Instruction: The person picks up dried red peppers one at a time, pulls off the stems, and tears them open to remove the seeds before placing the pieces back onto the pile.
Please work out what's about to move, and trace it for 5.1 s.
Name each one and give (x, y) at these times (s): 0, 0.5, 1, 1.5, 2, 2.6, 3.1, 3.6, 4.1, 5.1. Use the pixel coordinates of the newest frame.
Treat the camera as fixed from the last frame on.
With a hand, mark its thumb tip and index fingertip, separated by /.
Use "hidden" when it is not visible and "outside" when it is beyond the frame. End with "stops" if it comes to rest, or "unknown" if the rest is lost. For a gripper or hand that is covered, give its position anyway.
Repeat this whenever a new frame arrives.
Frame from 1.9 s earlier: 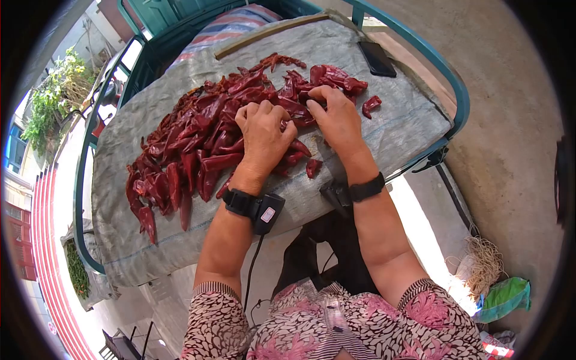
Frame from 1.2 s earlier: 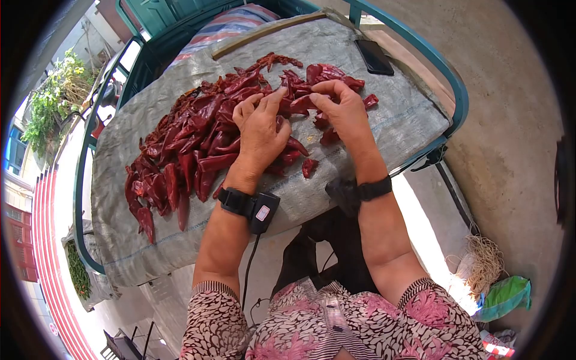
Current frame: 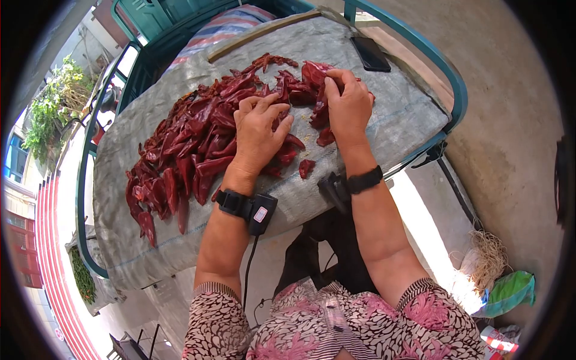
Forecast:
pointed dried red pepper: hidden hidden hidden (267, 96) (271, 94) (268, 96) (258, 89) (230, 88) (236, 85) (237, 85)
short dark red pepper: hidden hidden hidden (300, 97) (293, 100) (308, 84) hidden hidden hidden hidden
left hand: (289, 120)/(285, 106) (279, 111)/(278, 98) (280, 111)/(282, 103) (291, 119)/(285, 112) (271, 104)/(269, 101) (261, 115)/(257, 97) (262, 110)/(256, 110) (239, 105)/(230, 109) (242, 105)/(234, 107) (236, 108)/(231, 106)
right hand: (327, 81)/(328, 76) (323, 84)/(324, 72) (307, 83)/(312, 70) (316, 87)/(319, 75) (293, 108)/(292, 92) (298, 83)/(298, 72) (285, 102)/(285, 90) (269, 96)/(264, 91) (280, 66)/(284, 57) (311, 82)/(316, 65)

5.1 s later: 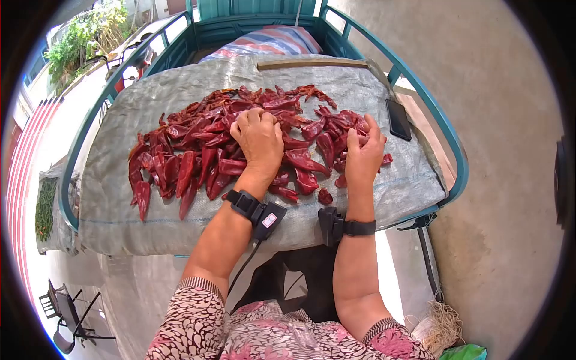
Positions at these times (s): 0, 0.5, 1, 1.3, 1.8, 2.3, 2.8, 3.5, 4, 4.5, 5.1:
long dried red pepper: (305, 162) (305, 162) (305, 162) (305, 162) (305, 162) (305, 162) (318, 156) (318, 135) (313, 129) (330, 145) hidden
wide dried red pepper: (305, 180) (305, 180) (305, 180) (305, 180) (305, 180) (305, 180) (305, 180) (305, 180) (305, 180) (305, 180) (302, 152)
slender dried red pepper: hidden (294, 129) (328, 129) (340, 120) (340, 116) (340, 116) hidden hidden hidden hidden hidden
left hand: (277, 124)/(274, 120) (284, 130)/(281, 120) (306, 132)/(308, 124) (303, 149)/(302, 128) (305, 131)/(311, 119) (308, 152)/(306, 140) (317, 166)/(318, 152) (298, 140)/(302, 121) (303, 133)/(308, 115) (321, 165)/(310, 158) (304, 126)/(291, 138)
right hand: (352, 130)/(361, 117) (337, 134)/(337, 124) (324, 136)/(329, 123) (336, 126)/(344, 118) (333, 126)/(335, 124) (338, 125)/(344, 116) (342, 128)/(342, 121) (349, 129)/(350, 125) (322, 127)/(324, 124) (343, 128)/(347, 128) (328, 126)/(327, 127)

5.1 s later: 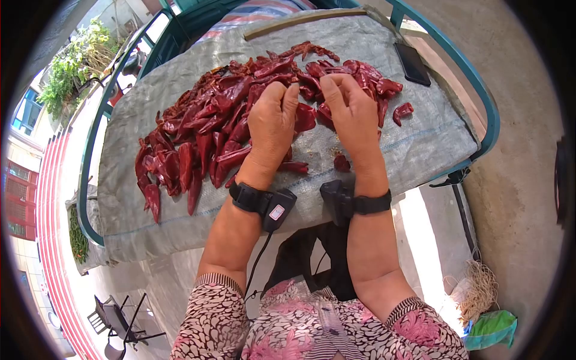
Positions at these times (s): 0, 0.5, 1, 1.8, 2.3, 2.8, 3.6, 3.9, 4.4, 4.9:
wide dried red pepper: (303, 117) (305, 89) (301, 107) (301, 107) (301, 107) (301, 107) hidden hidden hidden hidden
broad flat dried red pepper: hidden hidden hidden hidden hidden (269, 131) (267, 112) (279, 103) (286, 112) (297, 76)
left hand: (297, 87)/(286, 104) (288, 81)/(285, 81) (295, 171)/(295, 154) (281, 127)/(275, 116) (285, 124)/(281, 120) (274, 105)/(264, 104) (264, 112)/(259, 101) (265, 109)/(262, 84) (265, 106)/(269, 93) (258, 103)/(266, 90)
right hand: (322, 81)/(324, 83) (317, 89)/(329, 77) (333, 80)/(329, 76) (321, 73)/(326, 75) (319, 77)/(322, 77) (308, 73)/(310, 74) (269, 101)/(281, 109) (296, 80)/(295, 83) (298, 87)/(309, 78) (290, 94)/(311, 78)

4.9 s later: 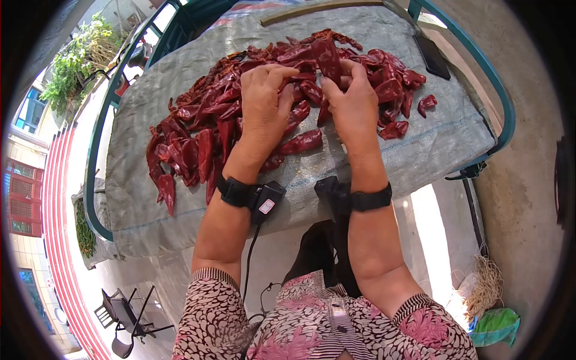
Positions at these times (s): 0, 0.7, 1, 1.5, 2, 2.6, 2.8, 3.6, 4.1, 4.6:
narrow dried red pepper: (311, 91) (316, 80) (310, 70) hidden hidden hidden hidden hidden hidden hidden
crinkled dried red pepper: hidden hidden hidden hidden hidden hidden hidden (300, 100) (299, 92) (333, 62)
left hand: (288, 87)/(296, 74) (293, 95)/(305, 81) (280, 84)/(295, 70) (284, 96)/(285, 85) (302, 91)/(304, 79) (296, 117)/(288, 105) (294, 104)/(289, 93) (298, 113)/(291, 96) (304, 100)/(300, 77) (316, 144)/(305, 125)
right hand: (321, 79)/(340, 64) (335, 74)/(345, 61) (321, 78)/(322, 67) (332, 75)/(330, 67) (326, 60)/(329, 62) (361, 61)/(366, 57) (343, 63)/(344, 61) (356, 60)/(378, 57) (312, 74)/(319, 76) (354, 60)/(356, 57)

